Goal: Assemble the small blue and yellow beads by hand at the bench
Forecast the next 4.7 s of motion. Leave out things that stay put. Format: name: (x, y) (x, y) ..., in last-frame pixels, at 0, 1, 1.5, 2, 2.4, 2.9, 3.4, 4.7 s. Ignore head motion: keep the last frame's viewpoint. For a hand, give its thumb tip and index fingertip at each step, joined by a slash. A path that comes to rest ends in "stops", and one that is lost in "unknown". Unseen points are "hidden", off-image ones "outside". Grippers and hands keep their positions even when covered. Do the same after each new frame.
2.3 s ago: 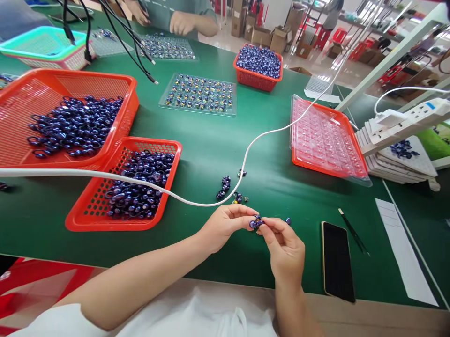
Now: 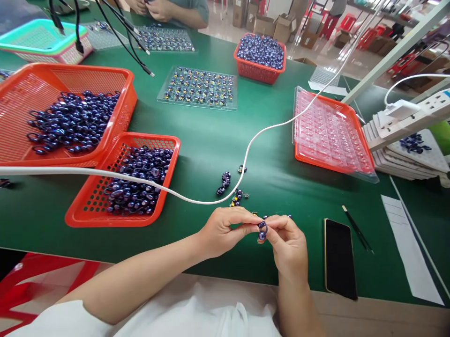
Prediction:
blue beaded loop assembly: (262, 230) (258, 227) (262, 230) (255, 232) (257, 234) (255, 237) (253, 233) (271, 223)
left hand: (257, 231)/(267, 224) (257, 226)/(260, 220) (259, 231)/(254, 225) (260, 227)/(253, 229) (260, 229)/(258, 221) (263, 253)/(266, 234) (260, 257)/(264, 224) (266, 234)/(267, 220)
right hand: (265, 231)/(266, 229) (262, 231)/(261, 215) (262, 233)/(261, 223) (257, 233)/(260, 224) (258, 235)/(256, 224) (255, 242)/(253, 234) (254, 242)/(250, 228) (277, 229)/(278, 222)

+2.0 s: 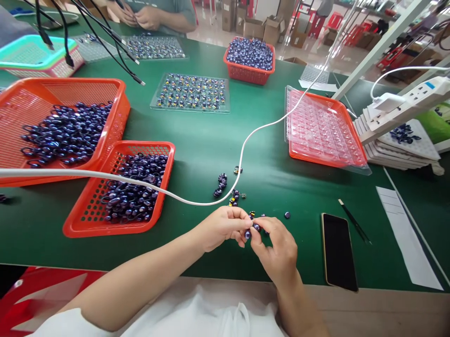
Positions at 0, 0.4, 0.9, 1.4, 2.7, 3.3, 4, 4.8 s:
blue beaded loop assembly: (252, 230) (254, 232) (251, 235) (249, 232) (267, 221) (254, 232) (254, 219) (260, 229)
left hand: (255, 224)/(250, 228) (255, 227)/(254, 219) (259, 249)/(263, 231) (257, 254)/(260, 222) (262, 231)/(263, 218) (255, 225)/(257, 221) (256, 219)/(255, 211) (219, 197)/(221, 192)
right hand: (254, 231)/(256, 222) (255, 233)/(252, 222) (252, 240)/(250, 232) (251, 240)/(246, 226) (273, 226)/(274, 219) (261, 240)/(260, 218) (259, 228)/(260, 220) (267, 233)/(268, 233)

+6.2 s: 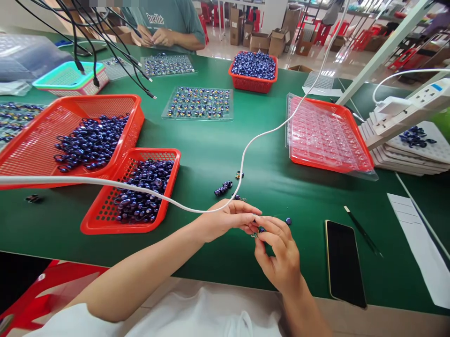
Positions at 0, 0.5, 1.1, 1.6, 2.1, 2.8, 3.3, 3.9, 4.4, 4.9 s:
left hand: (257, 219)/(263, 215) (259, 229)/(259, 217) (258, 229)/(258, 218) (258, 239)/(264, 229) (257, 236)/(265, 228) (255, 225)/(256, 222) (251, 228)/(254, 224) (259, 232)/(264, 228) (253, 227)/(255, 227) (254, 224)/(255, 223)
right hand: (260, 241)/(258, 239) (266, 241)/(267, 241) (261, 241)/(262, 240) (264, 233)/(263, 238) (259, 230)/(262, 234) (260, 235)/(260, 233) (257, 240)/(253, 230) (262, 230)/(263, 231) (261, 244)/(245, 237) (257, 242)/(250, 237)

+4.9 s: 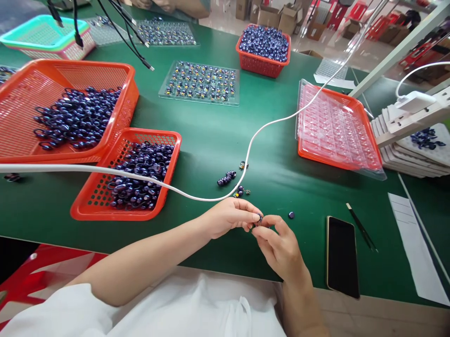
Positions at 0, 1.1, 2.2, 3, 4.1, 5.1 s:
blue beaded loop assembly: (257, 223) (255, 225) (261, 226) (264, 226) (266, 229) (260, 223)
left hand: (261, 219)/(261, 217) (262, 221)/(260, 218) (264, 227)/(267, 221) (262, 225)/(266, 221) (262, 227)/(268, 225) (260, 220)/(262, 216)
right hand: (261, 236)/(255, 231) (262, 238)/(253, 229) (270, 233)/(267, 223) (270, 228)/(267, 218) (270, 226)/(266, 226) (292, 221)/(291, 219)

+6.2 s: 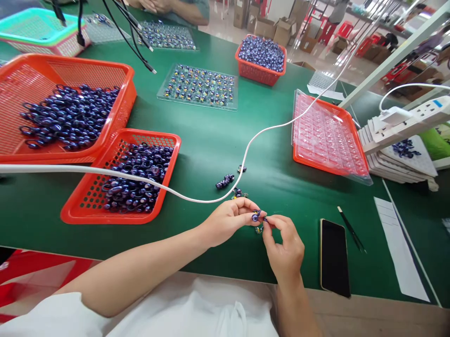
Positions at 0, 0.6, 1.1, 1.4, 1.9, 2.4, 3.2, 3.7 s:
blue beaded loop assembly: (257, 219) (260, 226) (261, 227) (262, 227) (266, 227) (264, 233) (264, 224) (261, 229)
left hand: (261, 216)/(258, 212) (262, 223)/(262, 218) (261, 225)/(267, 222) (261, 225)/(264, 222) (260, 227)/(267, 221) (262, 231)/(268, 227) (262, 229)/(266, 220) (265, 228)/(262, 222)

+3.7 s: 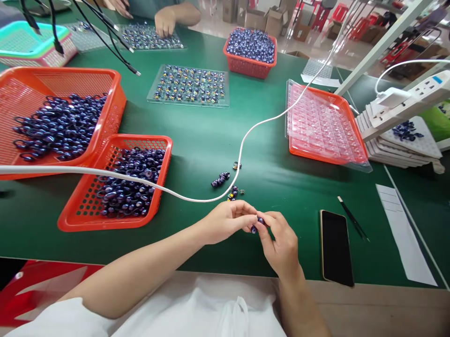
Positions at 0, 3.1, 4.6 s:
left hand: (260, 223)/(258, 217) (190, 203)/(200, 194) (215, 183)/(223, 175)

